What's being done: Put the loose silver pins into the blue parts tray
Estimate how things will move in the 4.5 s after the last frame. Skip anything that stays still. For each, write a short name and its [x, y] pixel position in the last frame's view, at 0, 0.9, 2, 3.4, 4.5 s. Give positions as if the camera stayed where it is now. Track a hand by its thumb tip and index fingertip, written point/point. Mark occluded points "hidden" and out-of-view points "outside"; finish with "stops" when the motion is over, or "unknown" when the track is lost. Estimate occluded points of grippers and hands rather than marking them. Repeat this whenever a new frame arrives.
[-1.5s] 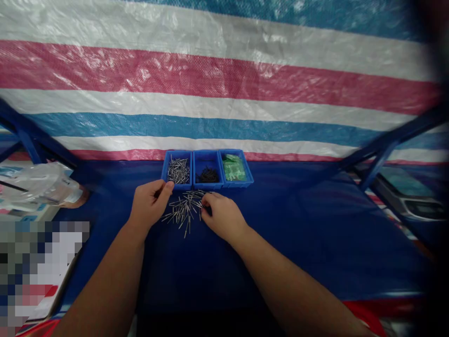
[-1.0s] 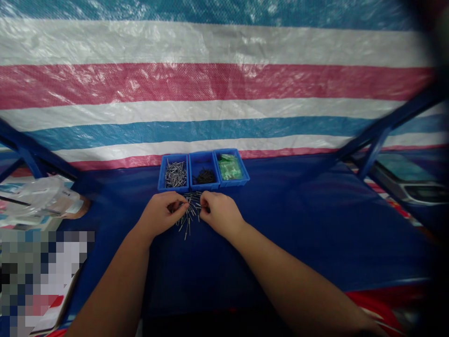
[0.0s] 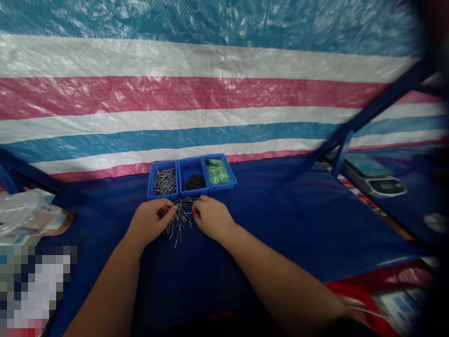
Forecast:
silver pin: [173, 206] [161, 194] hidden hidden hidden
left hand: [176, 208]/[174, 210] [164, 196]/[163, 189] [166, 197]/[159, 207] [174, 203]/[170, 210] [181, 211]/[183, 202]
right hand: [197, 212]/[196, 213] [191, 211]/[189, 209] [191, 204]/[190, 205] [199, 204]/[196, 200] [192, 202]/[190, 203]

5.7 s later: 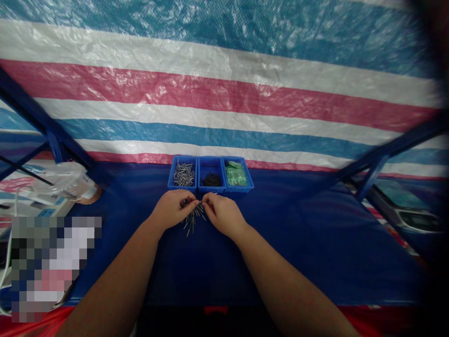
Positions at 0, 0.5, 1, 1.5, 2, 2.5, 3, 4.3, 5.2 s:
silver pin: hidden hidden [204, 201] [199, 201] [183, 183] hidden hidden hidden hidden
silver pin: hidden hidden hidden hidden hidden hidden [198, 200] [199, 189] hidden
left hand: [197, 202]/[195, 204] [186, 185]/[180, 188] [197, 202]/[196, 199] [196, 203]/[196, 205] [184, 183]/[181, 190] [194, 195]/[188, 202] [196, 203]/[200, 199] [191, 194]/[192, 195] [193, 199]/[192, 197]
right hand: [205, 204]/[203, 204] [214, 199]/[211, 193] [211, 200]/[209, 199] [204, 202]/[202, 199] [201, 207]/[200, 204] [207, 204]/[207, 205] [203, 203]/[201, 204] [202, 199]/[204, 191] [207, 200]/[206, 201]

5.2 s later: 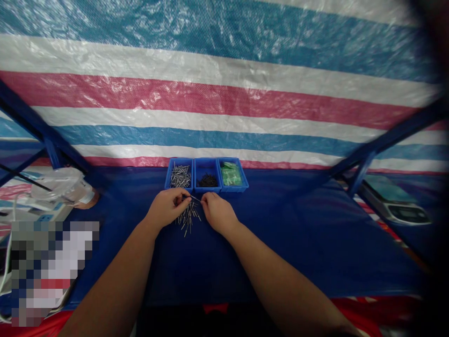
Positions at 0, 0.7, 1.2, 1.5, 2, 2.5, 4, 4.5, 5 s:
silver pin: [196, 198] [178, 183] hidden hidden hidden hidden hidden hidden hidden
silver pin: hidden hidden hidden [194, 199] [176, 185] hidden hidden hidden hidden
left hand: [189, 199]/[188, 198] [178, 186]/[176, 181] [187, 199]/[189, 197] [189, 199]/[190, 201] [178, 185]/[171, 191] [179, 188]/[175, 190] [170, 188]/[170, 183] [183, 200]/[189, 197] [194, 210]/[196, 208]
right hand: [203, 201]/[202, 201] [197, 206]/[197, 201] [200, 202]/[200, 202] [201, 199]/[199, 199] [194, 202]/[192, 193] [191, 203]/[191, 194] [198, 214]/[192, 204] [200, 210]/[197, 209] [200, 208]/[198, 208]

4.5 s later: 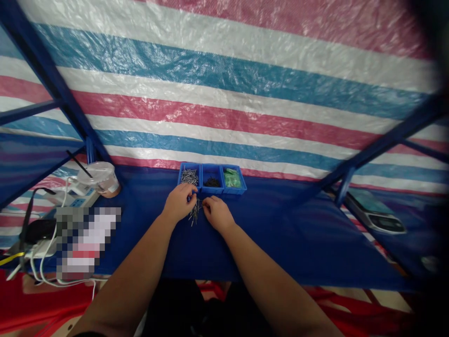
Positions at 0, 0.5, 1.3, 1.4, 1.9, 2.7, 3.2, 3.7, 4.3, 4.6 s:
left hand: [194, 195]/[198, 192] [201, 205]/[202, 204] [194, 183]/[191, 176] [198, 189]/[198, 184] [205, 201]/[205, 202] [202, 201]/[204, 199] [212, 206]/[205, 208] [197, 183]/[196, 192] [199, 192]/[195, 198] [200, 196]/[199, 199]
right hand: [206, 206]/[203, 206] [206, 205]/[204, 205] [211, 204]/[206, 201] [212, 201]/[209, 199] [208, 200]/[210, 197] [211, 207]/[206, 205] [211, 196]/[209, 194] [204, 204]/[198, 197] [202, 205]/[200, 203] [203, 205]/[201, 204]

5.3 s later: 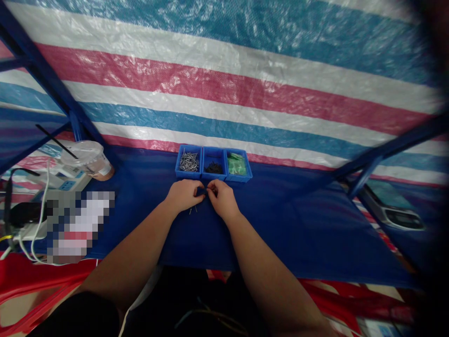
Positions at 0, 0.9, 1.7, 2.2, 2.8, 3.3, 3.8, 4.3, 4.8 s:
silver pin: [206, 189] [201, 179] [194, 171] hidden hidden hidden hidden hidden hidden
left hand: [204, 195]/[204, 189] [199, 181]/[198, 182] [189, 172]/[187, 169] [191, 185]/[192, 183] [194, 187]/[196, 184] [194, 185]/[195, 185] [197, 186]/[199, 187] [190, 168]/[191, 165] [199, 181]/[201, 180]
right hand: [210, 189]/[208, 188] [204, 175]/[202, 173] [200, 174]/[200, 168] [200, 188]/[200, 182] [199, 187]/[200, 187] [201, 187]/[200, 187] [203, 190]/[202, 191] [205, 185]/[204, 188] [205, 181]/[204, 184]

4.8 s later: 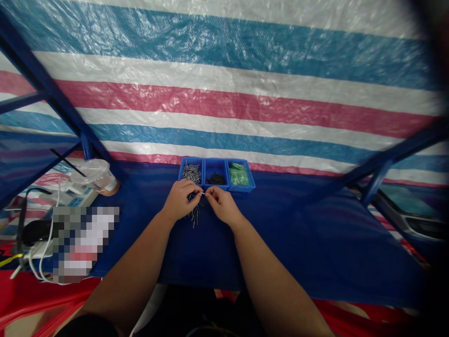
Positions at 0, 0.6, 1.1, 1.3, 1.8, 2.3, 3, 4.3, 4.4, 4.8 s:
silver pin: [203, 193] [192, 183] hidden hidden hidden hidden hidden hidden hidden hidden
silver pin: hidden hidden [198, 199] [201, 197] [201, 185] [188, 180] hidden hidden hidden hidden
silver pin: hidden hidden hidden hidden hidden hidden hidden [202, 171] [197, 163] hidden
left hand: [200, 194]/[202, 193] [190, 183]/[188, 184] [193, 186]/[191, 187] [198, 191]/[199, 189] [195, 186]/[197, 185] [187, 182]/[187, 183] [193, 183]/[196, 181] [179, 179]/[181, 176] stops
right hand: [206, 194]/[206, 197] [200, 208]/[201, 201] [203, 201]/[203, 202] [205, 198]/[203, 199] [206, 192]/[207, 188] [199, 198]/[198, 198] [205, 191]/[205, 184] [204, 176]/[203, 172] [200, 169]/[199, 166] [196, 162]/[196, 160]

